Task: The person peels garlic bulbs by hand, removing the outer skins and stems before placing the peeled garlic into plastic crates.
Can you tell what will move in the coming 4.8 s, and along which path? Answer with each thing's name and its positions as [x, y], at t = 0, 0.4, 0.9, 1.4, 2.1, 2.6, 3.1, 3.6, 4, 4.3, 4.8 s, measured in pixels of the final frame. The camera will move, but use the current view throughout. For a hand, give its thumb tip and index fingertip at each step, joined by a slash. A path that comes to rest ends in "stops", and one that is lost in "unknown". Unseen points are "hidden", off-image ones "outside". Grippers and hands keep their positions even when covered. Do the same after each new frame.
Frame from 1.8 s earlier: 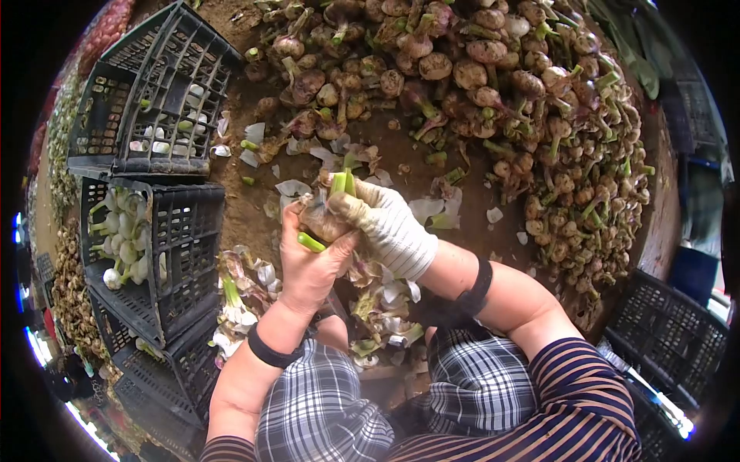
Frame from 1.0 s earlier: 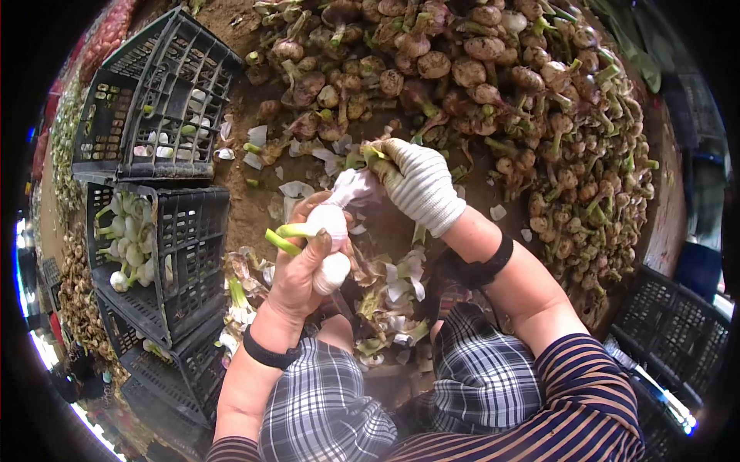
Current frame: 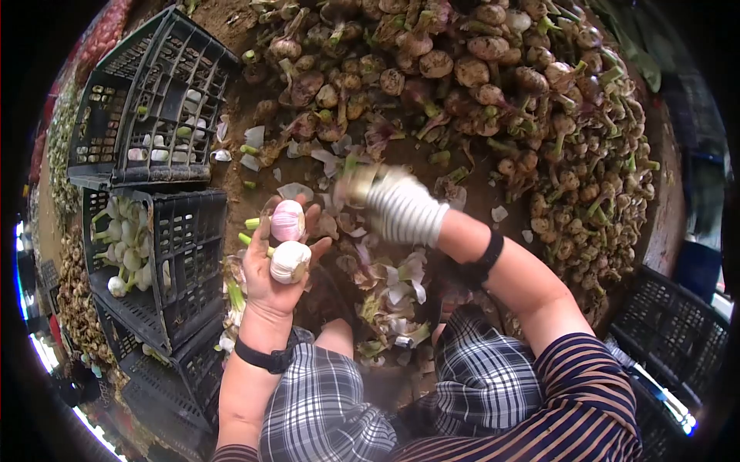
small white garlic bulb: [290, 261] [297, 260] hidden hidden hidden hidden hidden hidden hidden hidden [343, 299]
pink-striped garlic bulb: [288, 221] [294, 222] hidden hidden hidden hidden hidden hidden hidden hidden [353, 271]
large white garlic bulb: hidden hidden [347, 234] [358, 237] [342, 243] [342, 239] [345, 241] [351, 236] [386, 250] [367, 217] [360, 219]
left hand: [261, 217]/[283, 196] [270, 218]/[284, 201] [357, 262]/[334, 207] [380, 268]/[346, 214] [368, 267]/[338, 217] [367, 264]/[335, 220] [365, 262]/[345, 227] [373, 265]/[341, 212] [360, 278]/[373, 234] [367, 266]/[344, 205] [338, 246]/[345, 213]
right hand: [373, 207]/[350, 183] [354, 220]/[350, 203] [389, 210]/[377, 194] [386, 203]/[361, 168] [380, 246]/[353, 234] [381, 242]/[353, 229] [377, 241]/[351, 223] [365, 228]/[365, 232] [399, 243]/[402, 255] [382, 270]/[385, 277] [410, 273]/[392, 274]

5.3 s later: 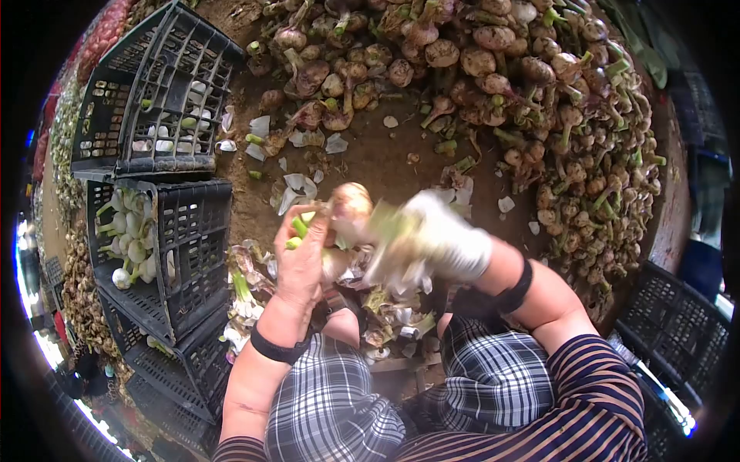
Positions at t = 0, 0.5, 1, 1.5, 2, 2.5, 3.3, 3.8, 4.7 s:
small white garlic bulb: [332, 264] [303, 266] hidden hidden hidden hidden hidden hidden [299, 258]
large white garlic bulb: [350, 210] [311, 207] [323, 196] [328, 194] [361, 209] [372, 228] [368, 278] [366, 278] [305, 205]
left hand: [324, 212]/[323, 208] [290, 217]/[281, 218] [326, 215]/[309, 212] [324, 211]/[309, 212] [353, 237]/[333, 229] [376, 259]/[363, 250] [321, 238]/[335, 231] [327, 234]/[341, 225] [269, 204]/[305, 195]
right hand: [389, 247]/[373, 249] [439, 146]/[438, 131] [349, 212]/[353, 198] [351, 221]/[356, 202] [394, 172]/[408, 161] [377, 185]/[381, 182] [399, 288]/[356, 221] [395, 294]/[357, 231] [372, 332]/[369, 316]

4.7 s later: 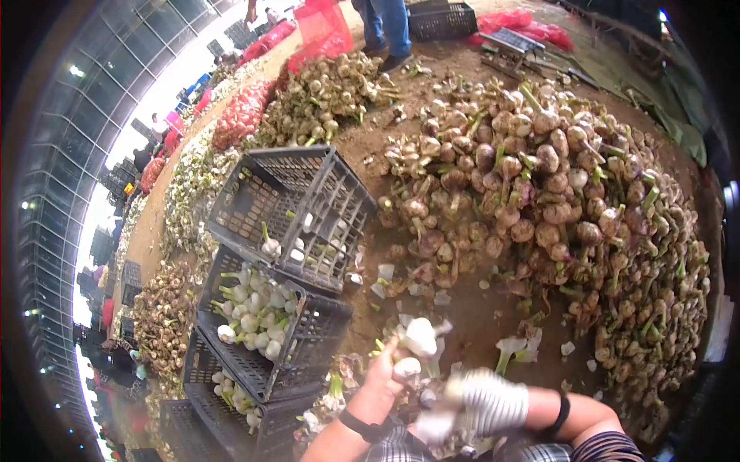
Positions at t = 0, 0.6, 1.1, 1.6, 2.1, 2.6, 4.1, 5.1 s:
small white garlic bulb: [406, 371] [415, 372] [416, 374] [413, 370] [411, 366] [426, 375] hidden hidden
large white garlic bulb: [419, 337] [415, 342] [418, 344] [405, 348] [402, 332] [434, 342] [295, 215] [295, 215]
long-stemmed purplish garlic bulb: [425, 272] [425, 272] [425, 272] [425, 272] [425, 272] [425, 272] [425, 272] [439, 346]
left hand: [395, 331]/[420, 330] [403, 330]/[426, 328] [406, 332]/[427, 329] [397, 332]/[425, 324] [396, 328]/[417, 324] [415, 332]/[438, 335] [419, 306]/[405, 277] [446, 339]/[448, 327]
right hand: [450, 416]/[450, 407] [453, 360]/[453, 351] [447, 356]/[445, 342] [455, 348]/[449, 332] [472, 356]/[478, 339] [459, 328]/[458, 321] [460, 341]/[468, 321] [489, 335]/[489, 313]

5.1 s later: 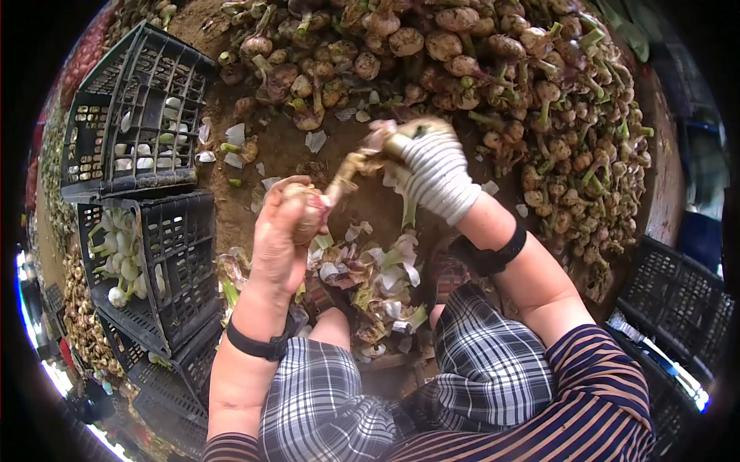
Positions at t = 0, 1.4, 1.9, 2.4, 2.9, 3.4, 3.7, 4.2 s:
long-stemmed purplish garlic bulb: [305, 213] [321, 228] [303, 194] [311, 190] [307, 197] [319, 203] [305, 195] [294, 207]
left hand: [306, 200]/[310, 180] [318, 221]/[330, 202] [326, 209]/[295, 169] [308, 201]/[298, 171] [303, 215]/[299, 175] [321, 224]/[315, 171] [314, 216]/[295, 169] [326, 234]/[282, 170]
right hand: [377, 179]/[368, 147] [353, 230]/[325, 213] [318, 177]/[305, 155] [329, 171]/[328, 164] [388, 125]/[384, 83] [340, 166]/[335, 161] [335, 160]/[345, 148] [326, 208]/[336, 193]

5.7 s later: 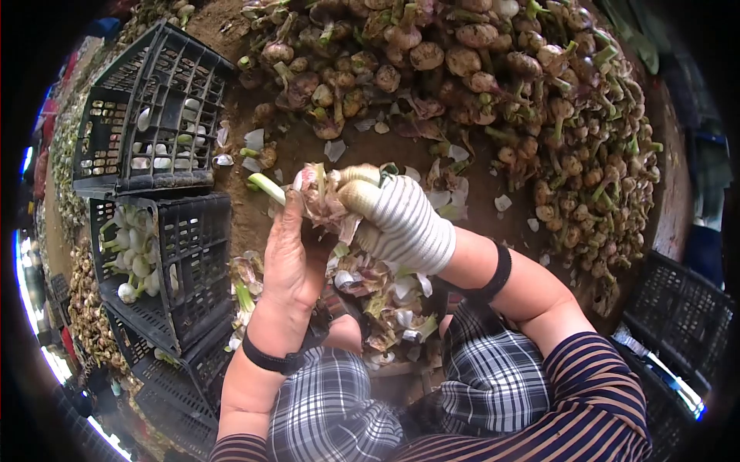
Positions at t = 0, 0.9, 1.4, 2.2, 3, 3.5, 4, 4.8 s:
long-stemmed purplish garlic bulb: [317, 199] [301, 197] hidden hidden hidden hidden hidden hidden
small yellowish garlic bulb: [267, 157] [267, 157] [267, 157] [351, 216] [356, 228] [330, 205] [339, 196] [308, 206]
left hand: [290, 192]/[311, 174] [262, 195]/[281, 180] [239, 161]/[220, 157] [376, 232]/[351, 191] [373, 248]/[356, 208] [330, 206]/[329, 186] [319, 199]/[329, 173] [280, 197]/[297, 180]
right hand: [340, 208]/[336, 184] [327, 317]/[320, 304] [349, 249]/[358, 238] [387, 199]/[390, 179] [373, 235]/[341, 204] [362, 191]/[357, 135] [356, 182]/[350, 168] [379, 173]/[376, 148]

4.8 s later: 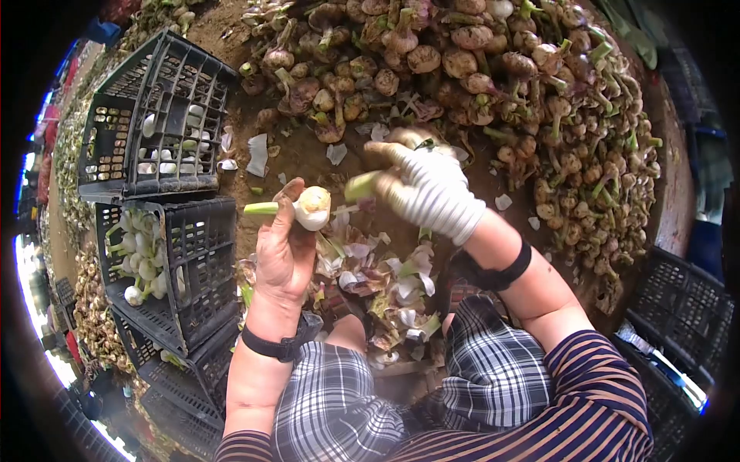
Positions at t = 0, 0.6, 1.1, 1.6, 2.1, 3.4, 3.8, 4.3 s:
small yellowish garlic bulb: [311, 208] [321, 197] [329, 199] [327, 193] [309, 197] hidden hidden hidden
tan garlic bulb with green stem: hidden hidden hidden hidden hidden [364, 173] outside outside
left hand: [284, 199]/[300, 182] [308, 211]/[302, 183] [335, 221]/[325, 193] [323, 217]/[314, 190] [293, 223]/[279, 210] [387, 197]/[367, 137] outside outside
right hand: [378, 175]/[375, 151] [370, 177]/[374, 163] [363, 217]/[353, 196] [340, 200]/[339, 173] [342, 211]/[344, 204] [391, 130]/[372, 53] unknown

